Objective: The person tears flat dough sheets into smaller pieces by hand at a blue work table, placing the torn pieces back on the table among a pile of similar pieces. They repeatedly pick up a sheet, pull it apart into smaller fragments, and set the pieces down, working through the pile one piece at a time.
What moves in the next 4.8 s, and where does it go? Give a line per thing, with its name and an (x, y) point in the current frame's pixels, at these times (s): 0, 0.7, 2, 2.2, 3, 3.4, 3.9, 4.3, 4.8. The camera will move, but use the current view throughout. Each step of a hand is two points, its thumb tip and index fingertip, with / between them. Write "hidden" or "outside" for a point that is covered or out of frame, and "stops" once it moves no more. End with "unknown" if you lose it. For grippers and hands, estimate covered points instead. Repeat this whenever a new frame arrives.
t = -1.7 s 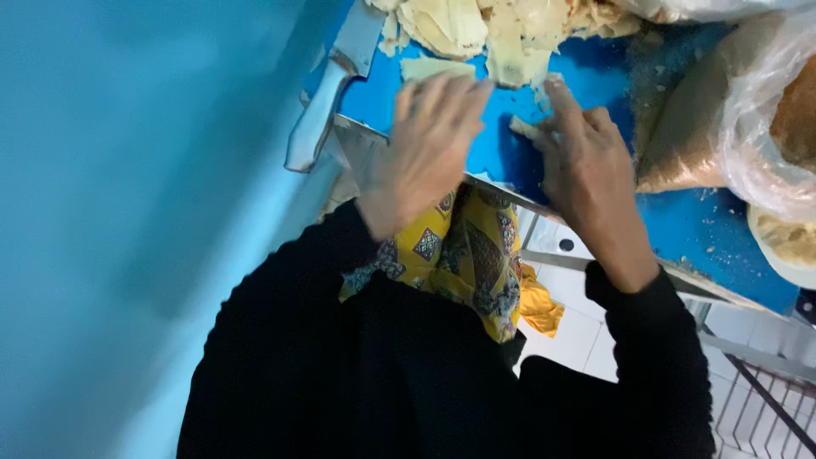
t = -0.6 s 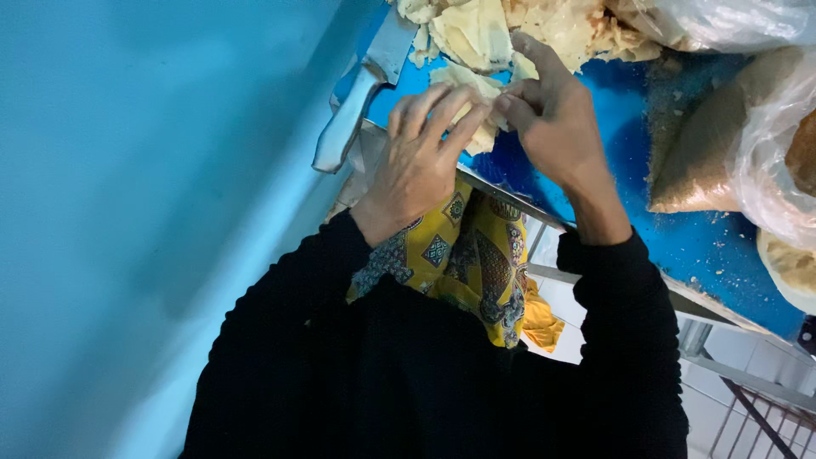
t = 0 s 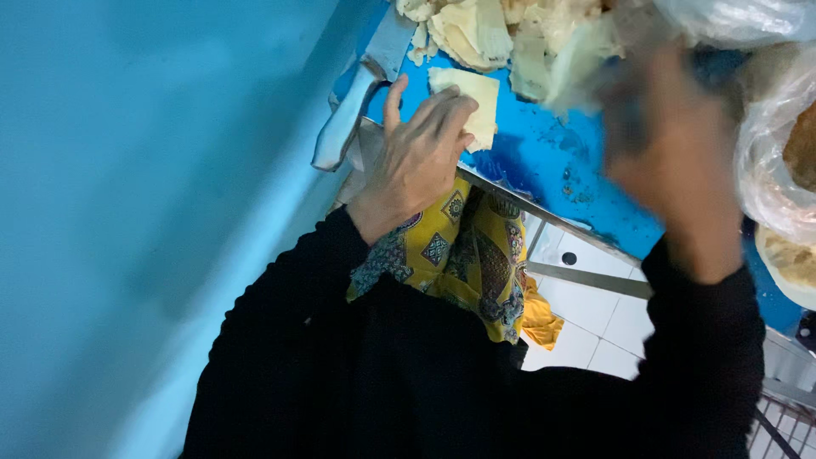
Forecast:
thin pale dough sheet: (580, 64) (596, 110) (544, 169) stops
pale yellow dough piece: hidden (553, 157) (487, 45) stops
left hand: (470, 137)/(475, 112) (529, 165)/(528, 154) (509, 207)/(524, 187) (509, 195)/(522, 162) (510, 186)/(519, 167) (512, 185)/(520, 166) (509, 186)/(520, 165) stops
right hand: (626, 110)/(627, 65) (639, 99)/(653, 66) (746, 275)/(756, 246) (750, 277)/(769, 262) (599, 160)/(580, 130) (560, 165)/(555, 153) (604, 154)/(578, 131) (596, 174)/(578, 157) (803, 150)/(815, 116)

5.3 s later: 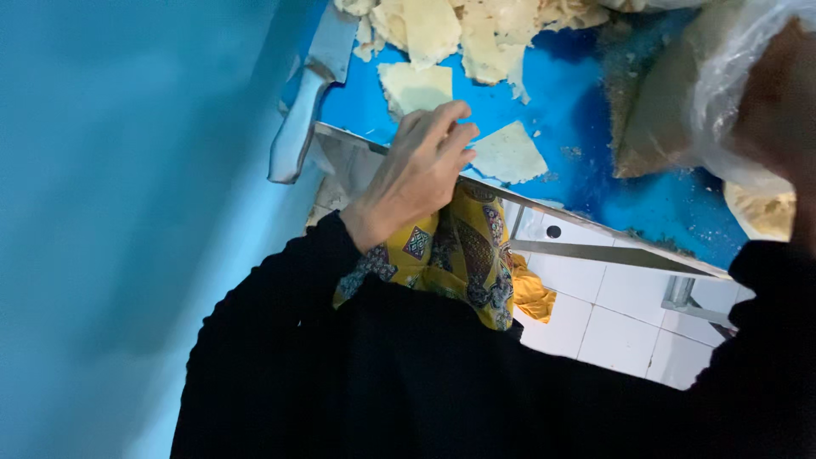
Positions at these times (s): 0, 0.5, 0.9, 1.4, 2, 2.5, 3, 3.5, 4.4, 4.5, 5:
thin pale dough sheet: (509, 154) (509, 154) (511, 155) (521, 155) (520, 142) (515, 145) (523, 142) (519, 145) hidden hidden hidden
left hand: (474, 158)/(473, 133) (475, 151)/(472, 139) (480, 149)/(480, 145) (491, 182)/(506, 166) (496, 151)/(505, 146) (503, 143)/(507, 136) (498, 144)/(503, 133) (488, 165)/(493, 147) (410, 106)/(425, 79) (411, 105)/(426, 76) (415, 111)/(426, 91)
right hand: (702, 92)/(718, 61) (513, 155)/(525, 135) (548, 166)/(553, 145) (554, 166)/(560, 127) (522, 161)/(533, 92) (527, 148)/(557, 81) (526, 151)/(545, 105) (536, 174)/(547, 131) (618, 70)/outside (517, 104)/(540, 28) (466, 83)/(479, 28)

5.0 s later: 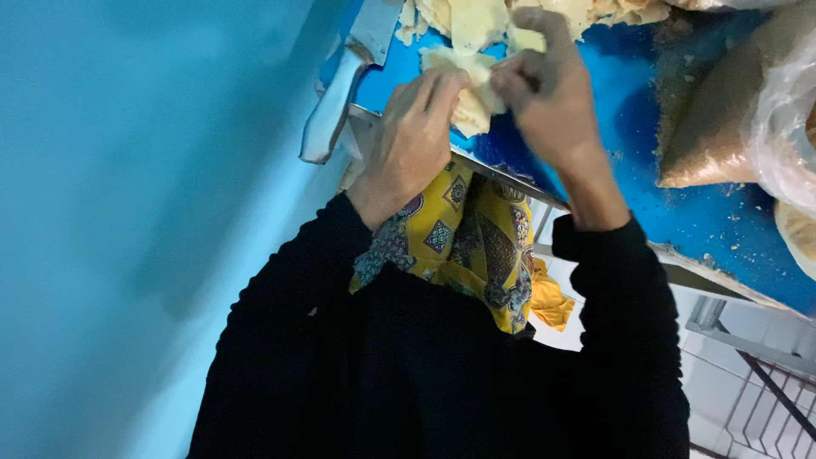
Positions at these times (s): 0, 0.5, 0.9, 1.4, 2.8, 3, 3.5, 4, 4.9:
thin pale dough sheet: (477, 79) (525, 134) (536, 132) (538, 132) (544, 135) (638, 64) (630, 59) (547, 144) (539, 156)
thin speckled dough sheet: hidden hidden (540, 150) (546, 152) (540, 149) (543, 135) (507, 60) (489, 78) (489, 78)
left hand: (451, 101)/(465, 81) (482, 131)/(498, 120) (515, 178)/(527, 159) (514, 174)/(539, 157) (512, 185)/(536, 168) (518, 169)/(538, 154) (494, 75)/(516, 46) (526, 189)/(530, 180) (515, 188)/(522, 170)
right hand: (507, 75)/(527, 18) (565, 160)/(570, 98) (575, 146)/(588, 79) (575, 141)/(584, 84) (580, 123)/(605, 55) (691, 75)/(709, 44) (646, 109)/(677, 67) (620, 160)/(584, 131) (583, 143)/(566, 117)

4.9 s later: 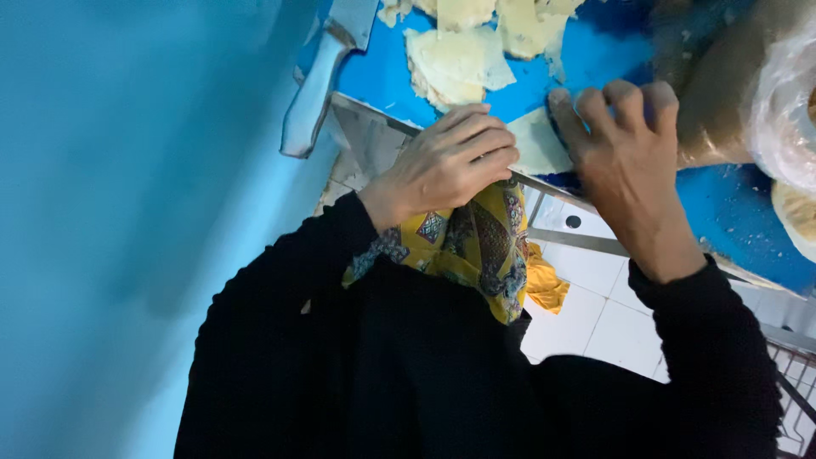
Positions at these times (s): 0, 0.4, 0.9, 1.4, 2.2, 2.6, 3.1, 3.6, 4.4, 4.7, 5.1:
thin pale dough sheet: (535, 143) (535, 143) (535, 143) (535, 143) (535, 143) (529, 144) (533, 139) (531, 131) (531, 135) (541, 121) (541, 117)
left hand: (507, 174)/(514, 155) (508, 172)/(513, 156) (506, 169)/(510, 154) (497, 152)/(496, 138) (493, 139)/(489, 126) (507, 140)/(500, 134) (507, 170)/(523, 149) (515, 147)/(527, 136) (526, 118)/(521, 119) (519, 129)/(526, 116) (515, 140)/(522, 121)
right hand: (576, 126)/(558, 98) (608, 158)/(577, 140) (752, 97)/(746, 72) (759, 86)/(773, 56) (530, 154)/(532, 130) (576, 156)/(588, 123) (572, 153)/(587, 113) (536, 168)/(573, 89) (548, 138)/(569, 51) (545, 139)/(571, 84) (561, 135)/(578, 81)

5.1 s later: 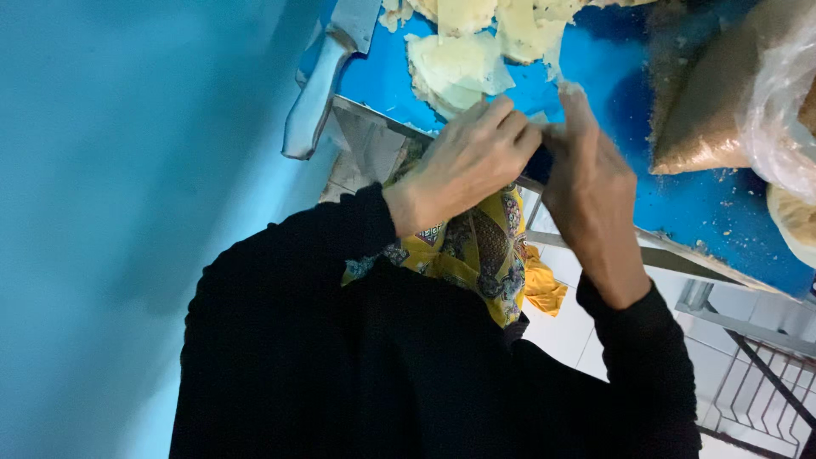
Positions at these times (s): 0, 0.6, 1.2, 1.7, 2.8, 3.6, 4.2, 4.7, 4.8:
thin speckled dough sheet: (478, 64) (478, 64) (468, 61) (542, 144) stops
left hand: (514, 145)/(521, 128) (463, 106)/(468, 85) (453, 123)/(457, 103) (517, 182)/(533, 159) (514, 183)/(527, 154) (511, 181)/(524, 158) (508, 180)/(522, 157) stops
right hand: (559, 141)/(576, 90) (556, 114)/(586, 44) (506, 69)/outside (709, 228)/(732, 195) (732, 242)/(723, 226) (578, 143)/(558, 110) (596, 134)/(584, 120) (772, 106)/(784, 88) (768, 99)/(783, 79)

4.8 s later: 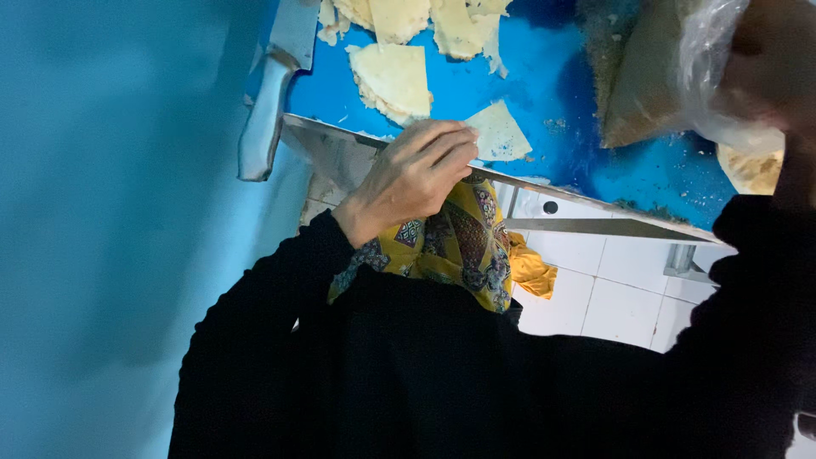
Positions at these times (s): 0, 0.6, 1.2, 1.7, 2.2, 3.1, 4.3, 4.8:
left hand: (469, 173)/(473, 150) (467, 141)/(456, 133) (457, 134)/(449, 119) (471, 154)/(479, 139) (476, 140)/(485, 126) (476, 137)/(484, 127) (484, 142)/(488, 131) (480, 118)/(488, 108)
right hand: (694, 63)/(704, 44) (667, 81)/(704, 56) (525, 149)/(523, 131) (532, 144)/(540, 108) (505, 169)/(511, 116) (516, 139)/(522, 97) (505, 126)/(521, 70) (504, 123)/(521, 64)

